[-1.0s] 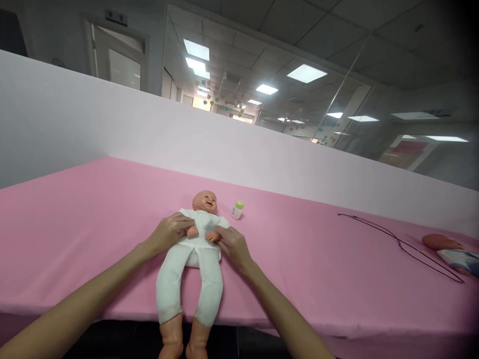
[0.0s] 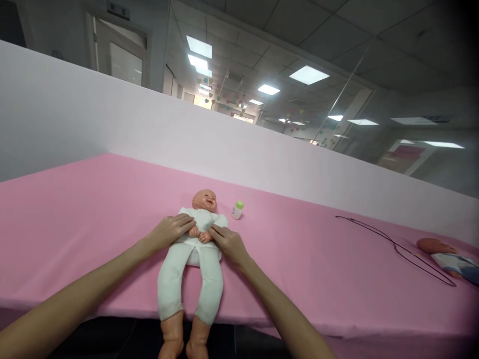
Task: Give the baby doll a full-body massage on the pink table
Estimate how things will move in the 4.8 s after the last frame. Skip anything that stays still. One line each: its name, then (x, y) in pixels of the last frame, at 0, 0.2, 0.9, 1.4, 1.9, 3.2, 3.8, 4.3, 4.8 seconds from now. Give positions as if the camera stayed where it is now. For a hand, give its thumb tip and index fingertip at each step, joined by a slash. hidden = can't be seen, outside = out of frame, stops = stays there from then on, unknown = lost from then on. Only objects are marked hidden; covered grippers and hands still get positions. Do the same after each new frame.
left hand: (188, 228)/(196, 228) (176, 211)/(176, 206) (182, 221)/(188, 216) (174, 216)/(176, 209) (172, 212)/(173, 211) (179, 224)/(188, 223) (172, 213)/(172, 213) (175, 217)/(176, 206) (156, 210)/(145, 206)
right hand: (213, 236)/(206, 234) (231, 220)/(231, 217) (217, 231)/(213, 224) (227, 229)/(228, 219) (232, 227)/(232, 222) (220, 234)/(214, 226) (232, 225)/(231, 224) (224, 228)/(223, 221) unknown

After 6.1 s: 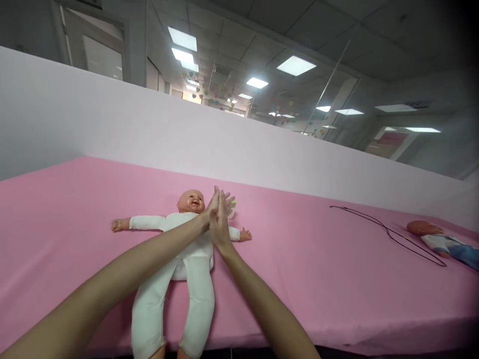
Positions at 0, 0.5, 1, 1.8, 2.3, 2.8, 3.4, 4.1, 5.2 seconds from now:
left hand: (218, 195)/(233, 195) (181, 195)/(209, 190) (167, 230)/(169, 219) (154, 226)/(157, 218) (137, 223)/(124, 226) unknown
right hand: (217, 203)/(221, 189) (176, 202)/(187, 179) (209, 228)/(207, 229) (227, 228)/(225, 229) (234, 224)/(242, 224) (223, 226)/(231, 220) (208, 215)/(211, 220) (211, 229)/(211, 225) (211, 228)/(210, 225)

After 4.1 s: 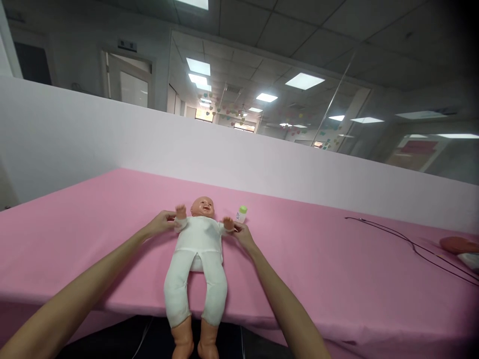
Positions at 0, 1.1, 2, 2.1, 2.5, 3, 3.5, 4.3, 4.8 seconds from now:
right hand: (225, 229)/(224, 227) (225, 229)/(224, 227) (226, 235)/(226, 234) (226, 228)/(225, 226) (222, 221)/(224, 227) (226, 237)/(224, 233) (223, 221)/(225, 229) (233, 225)/(232, 223) (248, 228)/(249, 227)

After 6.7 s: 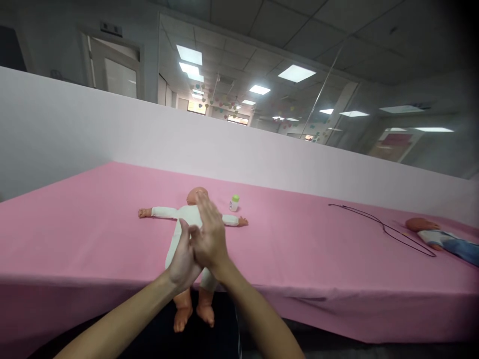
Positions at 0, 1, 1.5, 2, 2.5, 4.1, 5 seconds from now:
left hand: (182, 214)/(211, 205) (198, 217)/(195, 207) (199, 234)/(201, 222) (187, 221)/(182, 211) (201, 215)/(194, 207) (192, 227)/(188, 217) unknown
right hand: (184, 226)/(191, 196) (200, 217)/(204, 208) (195, 235)/(198, 220) (207, 219)/(212, 211) (204, 216)/(204, 208) (221, 215)/(219, 211) (242, 209)/(242, 216)

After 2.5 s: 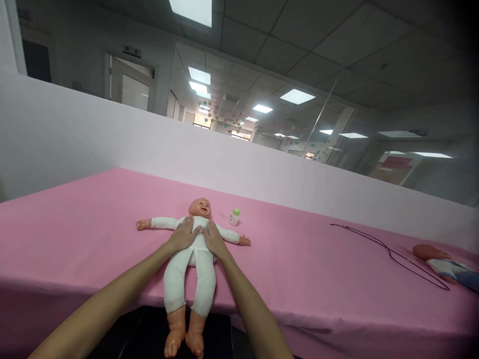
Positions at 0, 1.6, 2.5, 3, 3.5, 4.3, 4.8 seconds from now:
left hand: (200, 227)/(194, 218) (191, 238)/(187, 228) unknown
right hand: (203, 227)/(204, 219) (220, 227)/(218, 223) (243, 222)/(242, 230) (201, 221)/(203, 223) (237, 216)/(238, 223) (240, 223)/(242, 231) (207, 229)/(211, 233)

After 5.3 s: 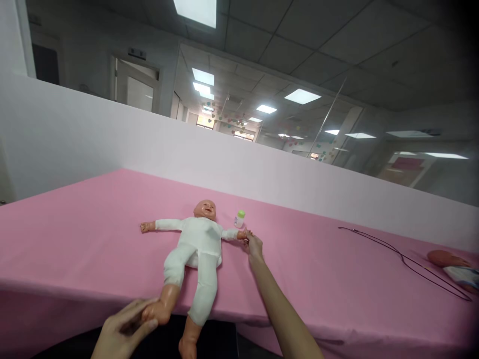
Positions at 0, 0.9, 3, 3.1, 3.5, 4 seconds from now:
left hand: (161, 305)/(162, 292) (159, 315)/(160, 301) (160, 220)/(155, 218) (169, 212)/(163, 215) (199, 218)/(196, 216) unknown
right hand: (244, 225)/(245, 232) (242, 226)/(245, 234) (236, 333)/(235, 307) (245, 311)/(241, 291) (210, 236)/(208, 232) (214, 337)/(214, 307)

